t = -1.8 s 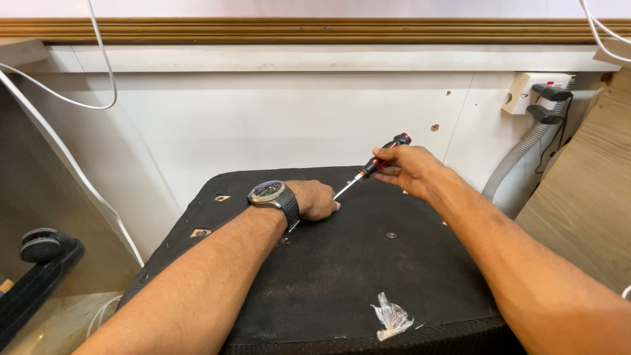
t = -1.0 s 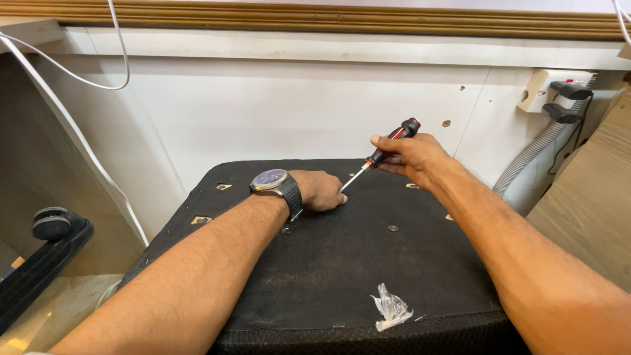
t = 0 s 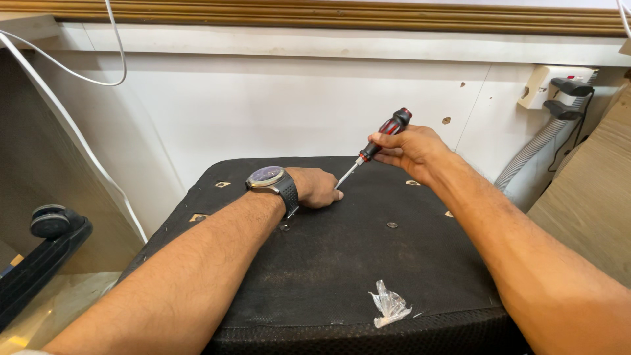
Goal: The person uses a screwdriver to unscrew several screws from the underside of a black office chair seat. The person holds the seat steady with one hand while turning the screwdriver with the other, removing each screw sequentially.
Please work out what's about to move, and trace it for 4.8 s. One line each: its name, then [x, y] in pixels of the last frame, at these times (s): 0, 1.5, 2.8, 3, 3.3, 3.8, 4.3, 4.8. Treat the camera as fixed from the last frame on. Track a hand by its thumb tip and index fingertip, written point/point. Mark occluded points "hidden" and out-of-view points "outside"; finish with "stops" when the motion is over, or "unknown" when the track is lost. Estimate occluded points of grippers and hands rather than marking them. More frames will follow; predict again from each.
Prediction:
right hand: [376, 134]/[378, 135] [376, 129]/[384, 133] [377, 129]/[380, 127] [378, 131]/[384, 132] [377, 133]/[379, 131] [376, 136]/[383, 138] [375, 131]/[380, 130] [373, 124]/[372, 117]

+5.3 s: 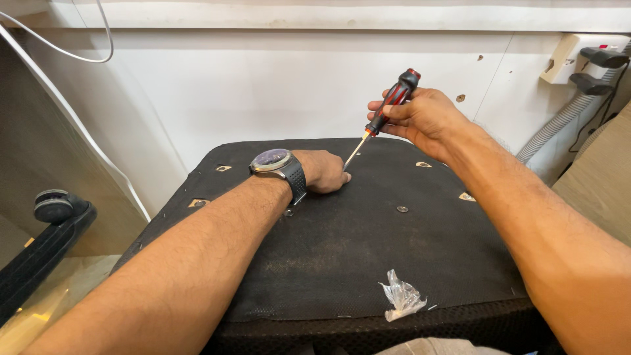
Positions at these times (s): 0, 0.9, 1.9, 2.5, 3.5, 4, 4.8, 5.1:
red and black screwdriver: [381, 119] [381, 120] [388, 125] [388, 128] [386, 127] [384, 128] [386, 135] [389, 133]
right hand: [381, 102]/[383, 99] [383, 106]/[385, 100] [386, 111]/[392, 112] [387, 111]/[393, 117] [390, 110]/[392, 106] [394, 108]/[395, 105] [388, 121]/[389, 121] [388, 115]/[393, 117]

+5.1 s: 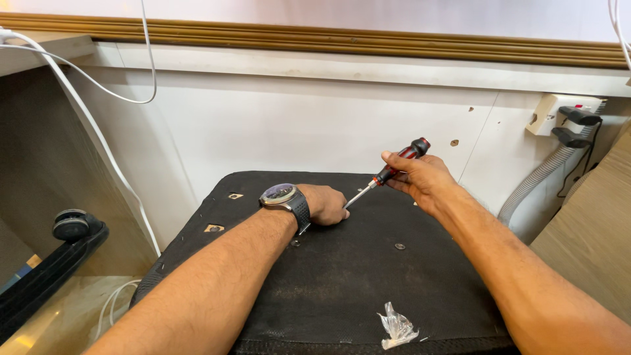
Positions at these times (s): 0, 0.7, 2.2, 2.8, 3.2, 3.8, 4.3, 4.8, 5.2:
left hand: [348, 215]/[338, 218] [348, 215]/[338, 217] [347, 215]/[334, 218] [348, 215]/[336, 217] [347, 215]/[337, 217] [351, 214]/[343, 216] [350, 215]/[348, 207] [348, 213]/[343, 208] [348, 214]/[342, 207]
right hand: [387, 157]/[391, 159] [390, 161]/[398, 162] [390, 163]/[395, 166] [392, 158]/[392, 158] [390, 162]/[392, 160] [390, 157]/[397, 159] [387, 153]/[392, 151] [390, 150]/[392, 141] [387, 154]/[390, 146]

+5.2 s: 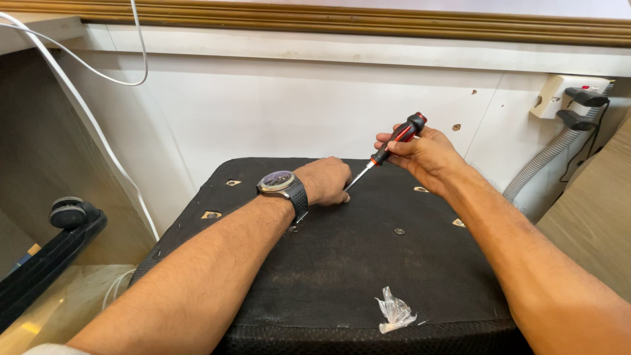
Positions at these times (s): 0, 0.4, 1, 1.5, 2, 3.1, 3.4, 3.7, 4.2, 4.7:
red and black screwdriver: [385, 152] [381, 146] [347, 129] [336, 140] [333, 145] [336, 154] stops
left hand: [347, 201]/[342, 195] [350, 197]/[343, 190] [361, 135]/[358, 132] [359, 120]/[349, 115] [353, 121]/[340, 122] [339, 130]/[340, 134] [336, 126]/[337, 129] stops
right hand: [387, 139]/[390, 130] [381, 135]/[387, 121] [371, 129]/[372, 123] [341, 192]/[343, 188] [343, 188]/[349, 184] [347, 184]/[351, 179] [343, 184]/[340, 184] [347, 192]/[357, 187] [349, 191]/[357, 189] [352, 187]/[349, 190]

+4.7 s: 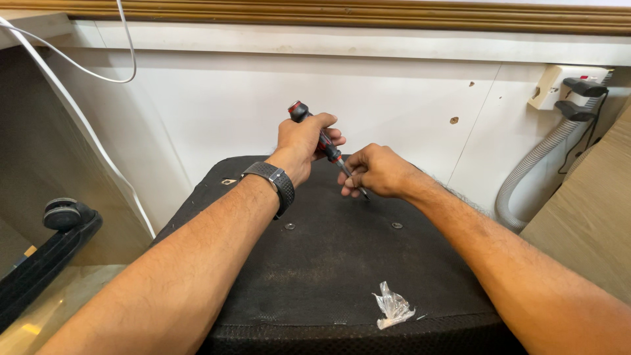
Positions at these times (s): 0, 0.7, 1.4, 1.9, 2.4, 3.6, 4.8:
red and black screwdriver: [329, 149] [332, 147] [347, 136] [382, 137] [373, 137] [375, 139] [376, 146]
left hand: [332, 118]/[331, 123] [340, 118]/[337, 125] [374, 109]/[350, 119] [364, 195]/[346, 195] [348, 191]/[333, 198] stops
right hand: [348, 180]/[345, 184] [347, 182]/[354, 177] [341, 152]/[338, 146] [375, 122]/[385, 116] [369, 129]/[376, 122] [374, 122]/[379, 118] [378, 131]/[383, 130]

